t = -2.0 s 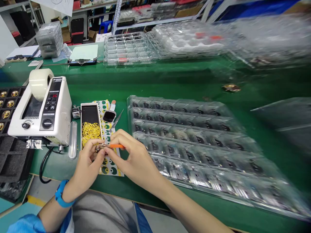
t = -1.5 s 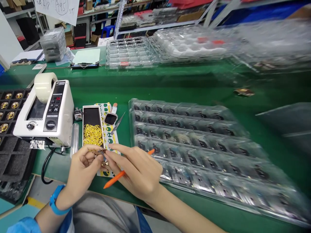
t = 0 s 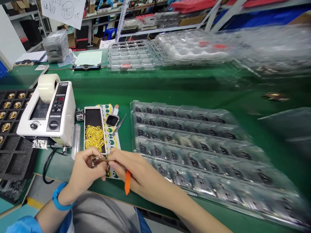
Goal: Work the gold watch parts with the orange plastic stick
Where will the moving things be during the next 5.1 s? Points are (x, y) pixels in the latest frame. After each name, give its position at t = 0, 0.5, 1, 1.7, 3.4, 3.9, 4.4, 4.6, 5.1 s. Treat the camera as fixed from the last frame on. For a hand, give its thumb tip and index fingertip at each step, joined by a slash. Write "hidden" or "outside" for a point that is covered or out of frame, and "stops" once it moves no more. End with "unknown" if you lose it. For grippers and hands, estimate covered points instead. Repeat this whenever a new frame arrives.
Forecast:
orange plastic stick: (128, 180) (121, 164) (135, 171) (132, 157) (131, 90) (162, 103) (154, 169) (140, 173) (129, 195)
gold watch case: (99, 162) (97, 158) (104, 159) (112, 160) (124, 97) (200, 93) stops
gold watch case: (13, 115) (13, 115) (13, 115) (13, 115) (13, 115) (4, 112) (91, 149) (94, 148) (96, 149)
left hand: (112, 163)/(102, 165) (96, 157)/(105, 149) (36, 143)/(39, 151) (108, 158)/(103, 171) (5, 128)/(11, 129) (5, 99)/(3, 104) (94, 145)/(93, 140) (92, 146)/(93, 138) (93, 147)/(96, 136)
right hand: (109, 159)/(114, 172) (101, 153)/(108, 170) (114, 164)/(116, 173) (123, 158)/(120, 167) (119, 88)/(126, 98) (142, 101)/(143, 112) (137, 165)/(123, 172) (121, 163)/(114, 170) (115, 181)/(101, 177)

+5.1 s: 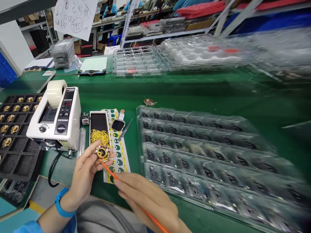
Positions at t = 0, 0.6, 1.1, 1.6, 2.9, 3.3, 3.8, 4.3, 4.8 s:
orange plastic stick: (137, 203) (122, 191) (145, 186) (123, 165) (236, 108) (139, 150) (151, 199) (142, 155) (136, 157)
gold watch case: (102, 153) (103, 155) (101, 158) (108, 160) (106, 151) (118, 150) (118, 168) (113, 158) (111, 158)
dark round watch cover: hidden hidden hidden hidden hidden (121, 149) (118, 167) (114, 157) (111, 157)
left hand: (99, 151)/(102, 140) (105, 153)/(102, 145) (108, 158)/(106, 154) (109, 166)/(113, 152) (108, 152)/(102, 140) (129, 155)/(124, 159) (118, 163)/(115, 171) (116, 163)/(116, 146) (114, 165)/(116, 146)
right hand: (122, 187)/(108, 182) (116, 178)/(102, 170) (131, 169)/(119, 170) (116, 159)/(111, 161) (215, 108)/(217, 117) (121, 151)/(119, 147) (132, 167)/(118, 171) (119, 155)/(122, 164) (116, 154)/(117, 162)

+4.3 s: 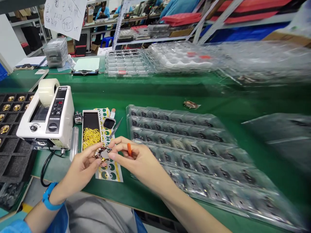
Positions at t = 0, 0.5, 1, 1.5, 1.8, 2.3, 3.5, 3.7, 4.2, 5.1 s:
orange plastic stick: (129, 150) (124, 152) (118, 150) (131, 144) (118, 118) (116, 118) (158, 130) (150, 154) (128, 170) (125, 171)
gold watch case: (103, 155) (102, 155) (102, 154) (88, 157) (85, 168) (84, 171) (93, 155) (98, 151) (105, 153) (102, 155)
dark round watch cover: (104, 154) (102, 154) (102, 154) (88, 156) (85, 167) (84, 171) (93, 154) (98, 150) (106, 151) (102, 154)
left hand: (106, 159)/(107, 143) (104, 161)/(106, 143) (107, 156)/(106, 145) (95, 154)/(91, 149) (89, 164)/(90, 160) (84, 166)/(87, 163) (99, 154)/(90, 151) (104, 149)/(98, 144) (112, 154)/(101, 151) (108, 160)/(108, 147)
right hand: (109, 152)/(111, 160) (107, 151)/(107, 158) (107, 149)/(108, 157) (119, 133)/(115, 132) (111, 122)/(104, 122) (111, 123)/(107, 125) (135, 124)/(132, 123) (130, 140)/(125, 140) (115, 155)/(104, 154) (110, 159)/(106, 155)

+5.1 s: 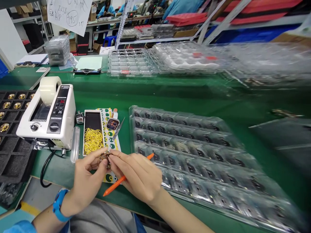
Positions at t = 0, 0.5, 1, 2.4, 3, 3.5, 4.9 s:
orange plastic stick: (129, 175) (127, 177) (139, 179) (123, 173) (133, 162) (126, 158) (122, 158)
gold watch case: (104, 157) (104, 160) (105, 167) (102, 166) (108, 152) (107, 162) (106, 163)
dark round watch cover: (104, 156) (104, 160) (105, 166) hidden hidden hidden hidden
left hand: (110, 162)/(111, 149) (107, 163)/(112, 153) (110, 164)/(99, 162) (95, 167)/(106, 155) (36, 147)/(40, 153) (101, 165)/(97, 181) (103, 156)/(97, 169)
right hand: (113, 162)/(109, 157) (110, 160)/(107, 159) (115, 159)/(110, 160) (103, 161)/(105, 177) (110, 158)/(109, 162) (116, 160)/(112, 169) (114, 160)/(112, 169)

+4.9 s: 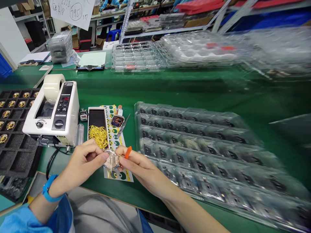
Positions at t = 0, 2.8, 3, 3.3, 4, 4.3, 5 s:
orange plastic stick: (127, 154) (183, 172) (209, 188) (173, 184) (131, 196) (169, 189) (146, 191)
gold watch case: (111, 160) (166, 84) stops
gold watch case: (11, 125) hidden (83, 171) (108, 151) (111, 160) (116, 162) (109, 164)
right hand: (120, 156)/(117, 166) (172, 164)/(161, 175) (219, 184)/(161, 176) (154, 174)/(140, 175) (129, 200)/(119, 195) (138, 173)/(134, 170) unknown

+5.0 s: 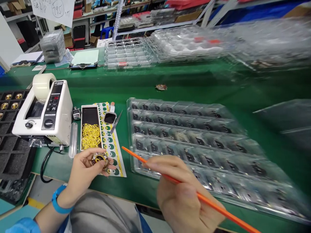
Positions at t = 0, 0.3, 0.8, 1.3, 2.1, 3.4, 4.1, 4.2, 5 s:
orange plastic stick: (133, 185) (125, 186) (116, 168) (105, 138) (217, 116) (126, 154) (117, 153) (115, 155) (126, 185)
gold watch case: (100, 161) (102, 160) (101, 160) (77, 148) (84, 153) (99, 157) (98, 155) (97, 154) (97, 159)
left hand: (111, 161)/(106, 152) (106, 158)/(105, 155) (104, 163)/(110, 150) (83, 151)/(81, 140) (86, 156)/(86, 145) (97, 162)/(101, 144) (104, 161)/(103, 146) (104, 157)/(102, 148) (103, 158)/(91, 158)

